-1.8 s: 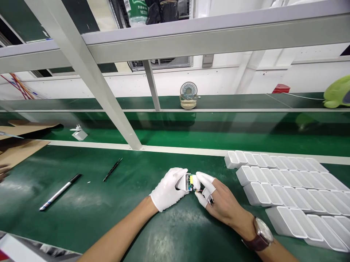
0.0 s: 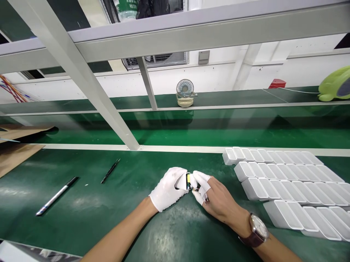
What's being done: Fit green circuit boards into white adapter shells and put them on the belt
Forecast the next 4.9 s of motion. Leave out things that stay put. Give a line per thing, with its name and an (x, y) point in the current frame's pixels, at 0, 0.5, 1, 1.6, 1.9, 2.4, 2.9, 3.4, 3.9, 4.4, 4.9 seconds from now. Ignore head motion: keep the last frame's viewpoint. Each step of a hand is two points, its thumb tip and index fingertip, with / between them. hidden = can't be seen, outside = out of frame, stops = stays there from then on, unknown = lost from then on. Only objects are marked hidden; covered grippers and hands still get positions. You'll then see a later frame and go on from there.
white adapter shell: (182, 182) (180, 186) (182, 178) (178, 177) (166, 190) (160, 185) (184, 179) (187, 181) (186, 181) (179, 181) (185, 178)
green circuit board with wired white plug: (189, 181) (186, 187) (179, 173) (173, 172) (158, 186) (150, 183) (178, 175) (184, 176) stops
left hand: (185, 187)/(187, 172) (193, 195)/(191, 177) (184, 181)/(186, 177) (184, 180)/(185, 175) (184, 183)/(185, 172) (176, 177)/(178, 164) (180, 175)/(182, 170) (179, 172)/(183, 175) (188, 189)/(187, 169) (189, 192)/(187, 171) (186, 185)/(185, 175)
right hand: (200, 192)/(195, 174) (195, 195)/(195, 174) (196, 192)/(191, 177) (196, 190)/(189, 178) (192, 192)/(183, 182) (190, 188)/(181, 183) (187, 189)/(183, 178) (189, 191)/(183, 182) (194, 175)/(187, 175) (193, 176)/(186, 176) (191, 185)/(187, 177)

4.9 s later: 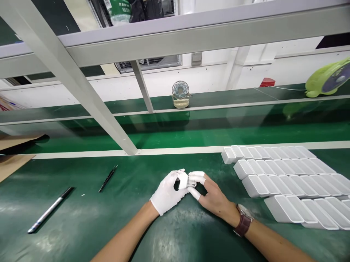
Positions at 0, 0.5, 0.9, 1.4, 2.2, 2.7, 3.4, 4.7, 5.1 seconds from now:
white adapter shell: (190, 182) (193, 185) (188, 171) (161, 134) (81, 133) stops
green circuit board with wired white plug: (186, 180) (189, 183) (182, 170) (157, 133) (74, 132) stops
white adapter shell: (254, 186) (254, 186) (254, 186) (254, 186) (254, 186) (223, 170) (179, 165) (179, 174) (181, 175)
left hand: (188, 187)/(186, 177) (188, 189)/(186, 187) (181, 174)/(177, 167) (157, 134)/(154, 134) (251, 191)/(259, 180) (225, 175)/(217, 175) (186, 169)/(180, 154) (180, 174)/(180, 160) (184, 184)/(183, 168)
right hand: (193, 187)/(189, 179) (192, 193)/(190, 175) (183, 224)/(177, 218) (180, 222)/(182, 213) (184, 214)/(185, 210) unknown

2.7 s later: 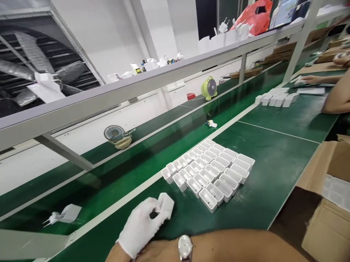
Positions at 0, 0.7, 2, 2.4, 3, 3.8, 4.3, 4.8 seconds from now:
white adapter shell: (165, 205) (125, 231) (124, 246) (132, 242) (129, 240) stops
left hand: (164, 212)/(159, 217) (131, 232)/(123, 216) (124, 245)/(123, 224) (136, 252)/(133, 229) (105, 236)/(117, 223) (111, 222)/(120, 217) (110, 224)/(120, 217) (117, 219)/(125, 213)

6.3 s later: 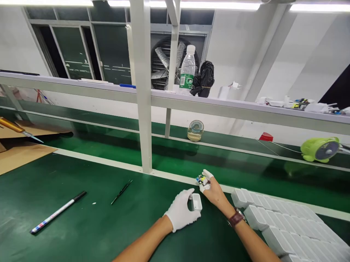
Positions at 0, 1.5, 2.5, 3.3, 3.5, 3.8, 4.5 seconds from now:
white adapter shell: (196, 202) (196, 206) (198, 212) (199, 212) (199, 211) (200, 211) (204, 216)
green circuit board with wired white plug: (202, 180) (217, 206) (214, 209) (214, 208) (215, 207) (216, 206) (219, 212)
left hand: (198, 216)/(193, 190) (195, 215)/(196, 194) (200, 216)/(204, 199) (202, 217)/(205, 201) (202, 217)/(205, 201) (202, 217)/(205, 202) (205, 222)/(207, 207)
right hand: (202, 185)/(204, 171) (220, 221)/(219, 201) (219, 228)/(216, 208) (219, 227)/(216, 208) (219, 228)/(216, 208) (219, 227)/(216, 207) (215, 226)/(219, 205)

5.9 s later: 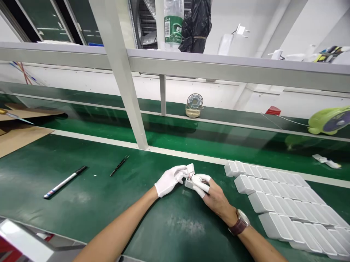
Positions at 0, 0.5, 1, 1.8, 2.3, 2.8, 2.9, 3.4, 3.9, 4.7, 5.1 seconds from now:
white adapter shell: (191, 183) (194, 182) (193, 182) (198, 178) (198, 179) (195, 181) (196, 181) (198, 180) stops
green circuit board with wired white plug: (190, 176) (190, 180) (192, 176) (201, 167) (197, 170) (193, 180) (193, 178) (197, 179) (196, 180) stops
left hand: (185, 173)/(188, 167) (187, 174)/(189, 169) (187, 173)/(190, 172) (194, 189)/(194, 170) (195, 186)/(195, 170) (190, 186)/(188, 166) (191, 187)/(188, 167) (190, 187)/(191, 172) (190, 187)/(192, 171) (191, 187)/(191, 181) (190, 185)/(194, 180)
right hand: (198, 188)/(193, 180) (194, 189)/(189, 182) (195, 189)/(193, 180) (202, 175)/(197, 177) (202, 176)/(198, 185) (196, 187)/(197, 177) stops

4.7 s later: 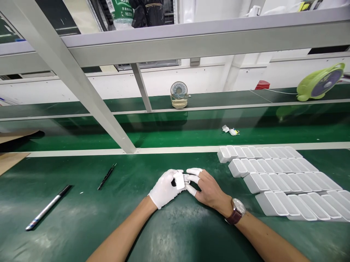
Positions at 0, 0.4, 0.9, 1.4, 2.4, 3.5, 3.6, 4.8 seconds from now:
white adapter shell: (185, 180) (187, 181) (186, 182) (186, 181) (166, 151) (146, 133) (146, 133) hidden
green circuit board with wired white plug: (182, 180) (184, 182) (183, 182) (184, 182) (163, 150) (142, 130) (142, 130) hidden
green circuit board with wired white plug: (234, 132) (234, 132) (234, 132) (234, 132) (234, 132) (189, 129) (195, 132) (201, 172)
left hand: (183, 185)/(183, 178) (182, 184)/(184, 178) (182, 184)/(184, 179) (183, 185)/(184, 177) (165, 151)/(161, 150) (182, 132)/(177, 129) (186, 136)/(181, 131) (198, 146)/(195, 147)
right hand: (189, 186)/(184, 178) (189, 186)/(185, 182) (189, 188)/(187, 179) (189, 185)/(187, 175) (188, 184)/(186, 178) (186, 187)/(188, 185) (186, 188)/(188, 186) (185, 199)/(187, 195)

